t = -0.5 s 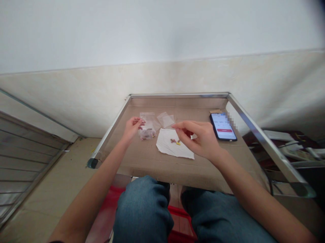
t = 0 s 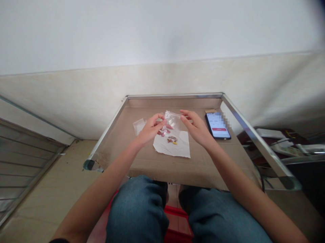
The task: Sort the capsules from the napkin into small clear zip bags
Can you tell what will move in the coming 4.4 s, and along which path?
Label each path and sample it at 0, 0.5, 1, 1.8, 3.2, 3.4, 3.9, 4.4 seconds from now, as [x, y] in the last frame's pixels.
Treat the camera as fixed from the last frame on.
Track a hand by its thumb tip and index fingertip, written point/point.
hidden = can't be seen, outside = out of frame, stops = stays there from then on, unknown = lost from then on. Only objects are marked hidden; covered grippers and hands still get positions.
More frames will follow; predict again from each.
small clear zip bag: [172, 122] [174, 124] [174, 128] [178, 126] [178, 122] [178, 122] [176, 124] [174, 125]
left hand: [168, 120]/[166, 121] [177, 121]/[175, 125] [176, 121]/[177, 127] [176, 127]/[174, 134] [169, 124]/[169, 121] [170, 122]/[170, 120] [172, 120]/[171, 118] [167, 122]/[171, 120]
right hand: [183, 117]/[179, 112] [181, 121]/[178, 122] [177, 125]/[174, 124] [185, 124]/[187, 127] [187, 118]/[180, 119] [188, 118]/[180, 120] [182, 122]/[180, 127] [181, 123]/[184, 131]

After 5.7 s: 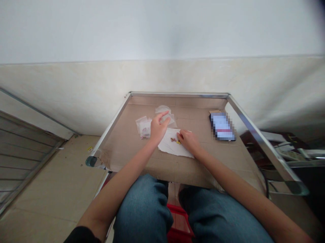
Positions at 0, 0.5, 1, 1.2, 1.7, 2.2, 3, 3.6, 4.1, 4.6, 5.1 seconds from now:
small clear zip bag: [163, 111] [170, 119] [173, 118] [173, 118] [175, 119] stops
small clear zip bag: hidden hidden hidden hidden hidden [147, 127] [149, 127] [177, 116] [178, 130] [180, 132] [180, 132]
left hand: [169, 118]/[169, 112] [174, 129]/[172, 123] [179, 117]/[167, 107] [177, 117]/[167, 109] [180, 118]/[172, 111] [185, 119]/[179, 109] [148, 133]/[152, 127] [174, 113]/[168, 106] [176, 127]/[169, 120] [183, 122]/[181, 124] [182, 123]/[180, 126]
right hand: [178, 134]/[180, 137] [179, 134]/[181, 137] [179, 135]/[181, 137] [178, 135]/[180, 138] [181, 132]/[182, 136] [181, 132]/[182, 136] [180, 115]/[181, 119] [179, 115]/[180, 119] [184, 121]/[179, 123] [180, 126]/[177, 126] [181, 126]/[176, 126]

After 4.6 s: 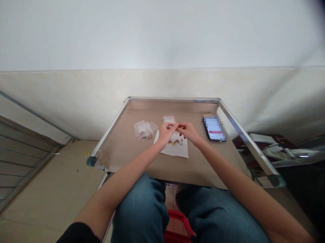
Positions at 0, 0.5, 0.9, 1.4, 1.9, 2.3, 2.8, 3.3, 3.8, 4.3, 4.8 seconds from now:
small clear zip bag: [175, 134] [175, 134] [176, 133] [176, 133] [176, 133] [177, 131] [179, 126] [178, 123] [179, 124] [184, 120] [180, 125]
left hand: [177, 124]/[176, 126] [177, 125]/[175, 128] [177, 126]/[177, 129] [176, 127]/[176, 129] [176, 127]/[176, 130] [173, 128]/[173, 130] [175, 125]/[174, 126] [170, 122]/[169, 119] [172, 121]/[170, 118] [182, 121]/[182, 119] [178, 123]/[177, 118]
right hand: [175, 128]/[173, 128] [176, 129]/[172, 128] [176, 129]/[173, 128] [176, 129]/[173, 128] [177, 130]/[176, 132] [183, 127]/[183, 129] [185, 126]/[184, 126] [186, 121]/[183, 125] [187, 120]/[181, 124] [191, 118]/[187, 124] [185, 121]/[185, 127]

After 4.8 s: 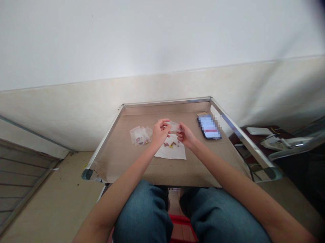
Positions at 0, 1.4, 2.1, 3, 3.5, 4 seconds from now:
small clear zip bag: [174, 127] [164, 127] [165, 126] [165, 119] [164, 123] [166, 123]
left hand: [171, 125]/[170, 121] [165, 133]/[164, 129] [165, 123]/[156, 117] [167, 118]/[162, 114] [167, 120]/[156, 117] [169, 120]/[163, 118]
right hand: [179, 123]/[180, 128] [167, 141]/[169, 141] [170, 124]/[173, 126] [169, 115]/[167, 118] [170, 125]/[168, 128] [170, 125]/[168, 128]

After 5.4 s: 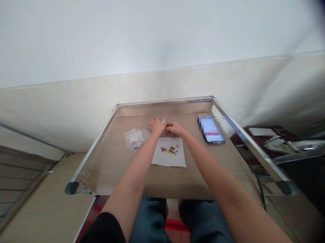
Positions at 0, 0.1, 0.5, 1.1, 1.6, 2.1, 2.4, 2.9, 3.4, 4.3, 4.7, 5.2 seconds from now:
left hand: [167, 122]/[160, 120] [167, 122]/[161, 120] [168, 122]/[165, 120] [167, 119]/[163, 120] [162, 118]/[161, 119] [160, 117]/[158, 119] [163, 114]/[159, 119] [156, 124]/[151, 120] [162, 127]/[154, 118] [163, 136]/[163, 126] [164, 136]/[166, 131] [163, 133]/[165, 126]
right hand: [167, 131]/[165, 131] [167, 128]/[166, 130] [169, 124]/[167, 126] [165, 126]/[164, 123] [162, 128]/[163, 123] [160, 131]/[161, 124] [163, 132]/[163, 122] [167, 129]/[168, 131] [168, 124]/[169, 126] [160, 122]/[160, 122] [164, 122]/[162, 118] [165, 124]/[163, 118]

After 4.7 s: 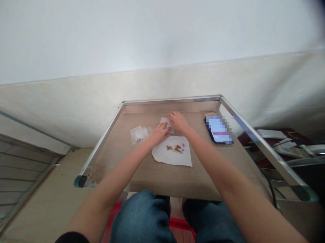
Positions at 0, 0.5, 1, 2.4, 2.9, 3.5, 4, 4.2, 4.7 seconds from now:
small clear zip bag: [167, 124] [166, 123] [168, 126] [163, 116] [167, 123] [170, 123] [173, 127] stops
left hand: [170, 135]/[171, 129] [168, 131]/[170, 124] [170, 131]/[171, 124] [155, 115]/[157, 115] [156, 121]/[161, 123] [164, 122]/[162, 125] [176, 122]/[176, 126] [173, 122]/[175, 126] [173, 123]/[175, 128]
right hand: [170, 120]/[168, 116] [171, 122]/[168, 116] [171, 125]/[169, 124] [172, 115]/[169, 118] [178, 117]/[175, 119] [178, 122]/[179, 123] [174, 124]/[172, 124] stops

